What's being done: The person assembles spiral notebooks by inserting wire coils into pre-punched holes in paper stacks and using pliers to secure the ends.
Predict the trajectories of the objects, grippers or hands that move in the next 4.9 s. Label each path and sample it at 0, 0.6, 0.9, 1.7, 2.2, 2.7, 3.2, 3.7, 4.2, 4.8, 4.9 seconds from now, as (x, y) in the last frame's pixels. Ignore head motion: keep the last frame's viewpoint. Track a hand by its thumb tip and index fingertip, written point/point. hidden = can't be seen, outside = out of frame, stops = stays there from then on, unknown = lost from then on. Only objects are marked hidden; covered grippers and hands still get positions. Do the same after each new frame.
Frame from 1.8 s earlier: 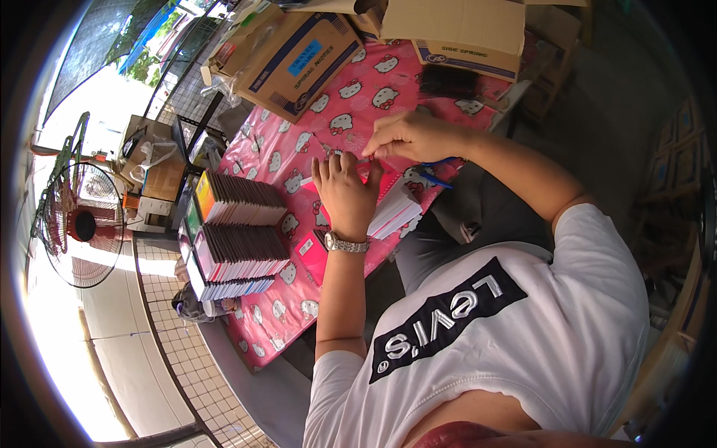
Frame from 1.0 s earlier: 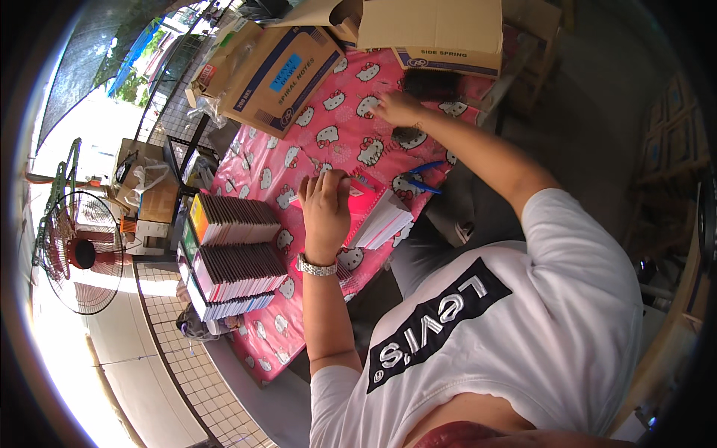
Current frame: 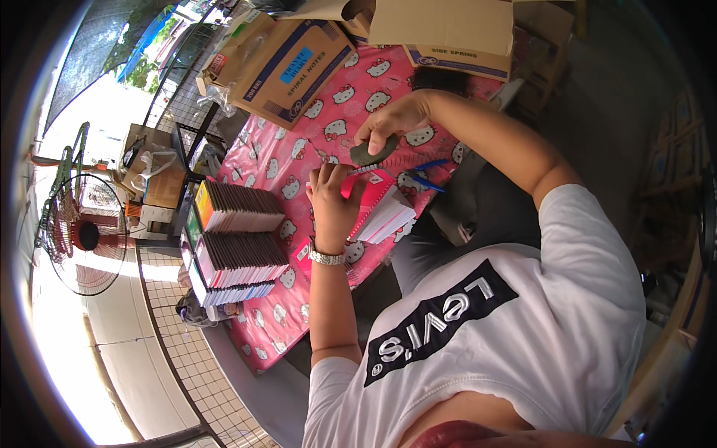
dark green rubber pad: (373, 150) (365, 151) (350, 137) (405, 133) (406, 126) stops
blue-handled pliers: (425, 176) (425, 176) (425, 176) (425, 176) (359, 185) (319, 225) (401, 183) (417, 182) stops
pink notebook: (364, 188) (360, 183) (357, 186) (343, 172) (334, 168) (311, 182) (319, 273) (317, 266) (300, 257) stops
pink notebook: hidden hidden (339, 211) (339, 211) (339, 211) (339, 211) (339, 211) (339, 211) (354, 191) stops
black wire coil: (367, 169) (363, 161) (352, 164) (337, 157) (337, 151) (315, 163) (328, 262) (325, 258) hidden hidden hidden
black wire coil: hidden hidden hidden hidden hidden hidden hidden hidden (424, 80) (400, 147) (396, 145)
left hand: (365, 179)/(351, 171) (343, 184)/(333, 171) (334, 186)/(326, 176) (322, 184)/(320, 176) (330, 185)/(323, 179) (310, 202)/(302, 189) (303, 241)/(298, 237) (306, 256)/(289, 247) (369, 209)/(369, 196) stops
right hand: (369, 140)/(357, 155) (364, 151)/(362, 158) (346, 144)/(342, 154) (408, 144)/(406, 118) (385, 191)/(370, 158) (357, 212)/(344, 203) (419, 173)/(411, 153) (439, 91)/(439, 89) (427, 88)/(420, 79) (411, 160)/(396, 152) (405, 157)/(390, 147)

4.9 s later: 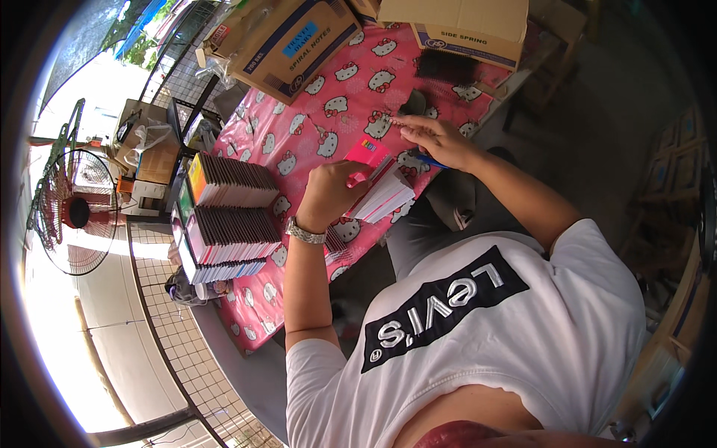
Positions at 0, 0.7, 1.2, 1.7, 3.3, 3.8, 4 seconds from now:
dark green rubber pad: (412, 103) (412, 103) (412, 103) (412, 103) (360, 128) (358, 121) (363, 122)
black wire coil: (401, 121) (367, 137) (363, 143) (366, 143) (373, 152) (356, 149) (355, 151)
left hand: (365, 183)/(367, 169) (348, 160)/(347, 147) (357, 160)/(353, 152) (356, 159)/(353, 152) (357, 170)/(343, 155) (330, 170)/(323, 161) (340, 170)/(327, 160)
right hand: (410, 134)/(394, 123) (379, 136)/(365, 129) (375, 137)/(362, 139) (375, 136)/(364, 137) (364, 127)/(355, 136) (361, 101)/(341, 118) (360, 100)/(346, 118)

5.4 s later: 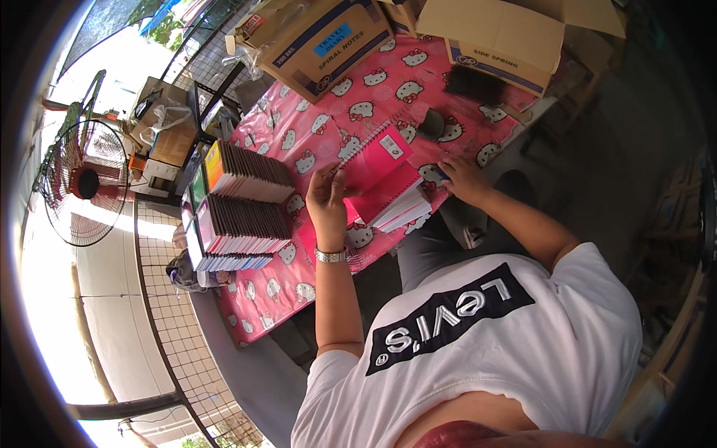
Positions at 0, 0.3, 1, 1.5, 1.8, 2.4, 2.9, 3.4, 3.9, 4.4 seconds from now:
blue-handled pliers: (441, 175) (396, 182) (408, 142) (456, 172) stops
pink notebook: (373, 160) (370, 163) (300, 194) (329, 238) stops
pink notebook: (383, 194) (383, 194) (383, 194) (383, 194) (383, 194) (393, 182) (394, 184) (391, 175) (387, 173) hidden
black wire coil: (364, 144) (364, 149) (279, 192) hidden hidden hidden hidden hidden hidden hidden
black wire coil: hidden hidden hidden hidden (461, 98) (433, 135) (411, 161) hidden hidden hidden
left hand: (341, 172)/(341, 163) (345, 174)/(344, 166) (288, 219)/(281, 213) (311, 258)/(306, 255) (345, 204)/(330, 194) (393, 185)/(395, 172) (393, 177)/(392, 164) (382, 165)/(383, 156) (379, 155)/(384, 143) (370, 153)/(370, 140)
right hand: (442, 182)/(440, 160) (399, 189)/(391, 159) (399, 153)/(396, 133) (455, 118)/(459, 111) (459, 108)/(459, 108) (446, 142)/(440, 134) (410, 176)/(408, 168) (382, 169)/(390, 153) (385, 163)/(383, 144) (382, 162)/(380, 139)

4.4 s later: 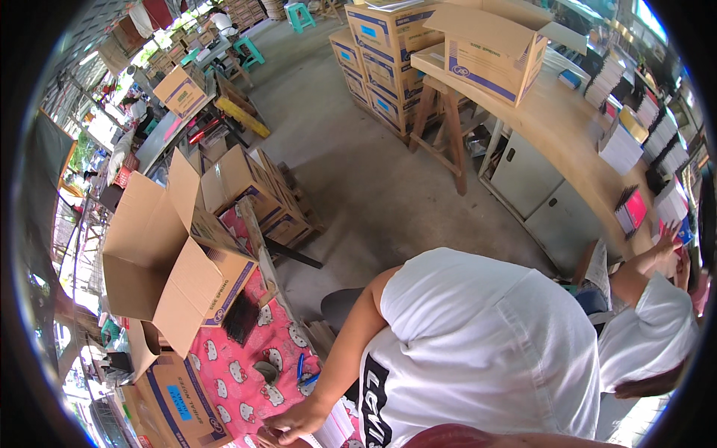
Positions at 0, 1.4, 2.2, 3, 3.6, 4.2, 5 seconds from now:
black wire coil: hidden (260, 427) (293, 419) (300, 410) (272, 429) (280, 433) (289, 425)
left hand: (279, 433)/(267, 429) (273, 426)/(265, 423) (271, 431)/(259, 420) (263, 441)/(258, 431) (285, 437)/(278, 434) (290, 439)/(277, 438) (296, 441)/(287, 440)
right hand: (282, 435)/(265, 427) (275, 413)/(256, 429) (296, 423)/(265, 419) (299, 405)/(294, 412) (269, 419)/(265, 431) (287, 427)/(280, 428) (287, 378)/(276, 376)

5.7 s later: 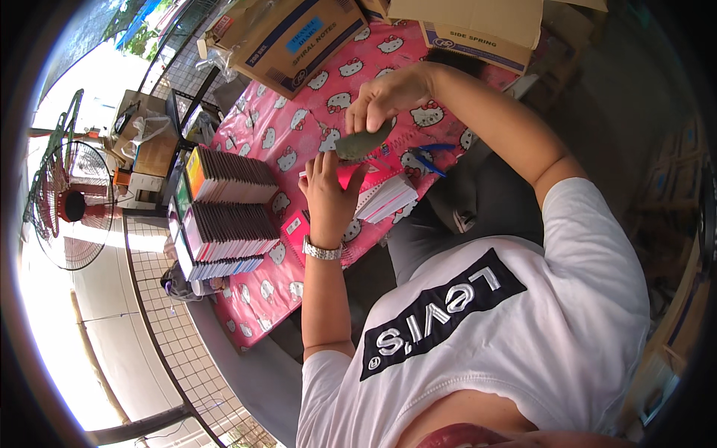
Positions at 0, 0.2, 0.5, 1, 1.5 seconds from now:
dark green rubber pad: (363, 141) (353, 143) (340, 143) (321, 146) (395, 113)
pink notebook: (367, 169) (360, 170) (359, 174) (357, 174) (349, 161)
black wire coil: (370, 159) (357, 160) (350, 161) (353, 155) (337, 150)
left hand: (364, 170)/(345, 156) (344, 175)/(334, 160) (327, 182)/(320, 170) (326, 173)/(320, 164) (319, 174)/(317, 168)
right hand: (371, 129)/(366, 141) (355, 132)/(352, 144) (347, 138)/(345, 140) (325, 127)/(321, 144) (399, 122)/(400, 112)

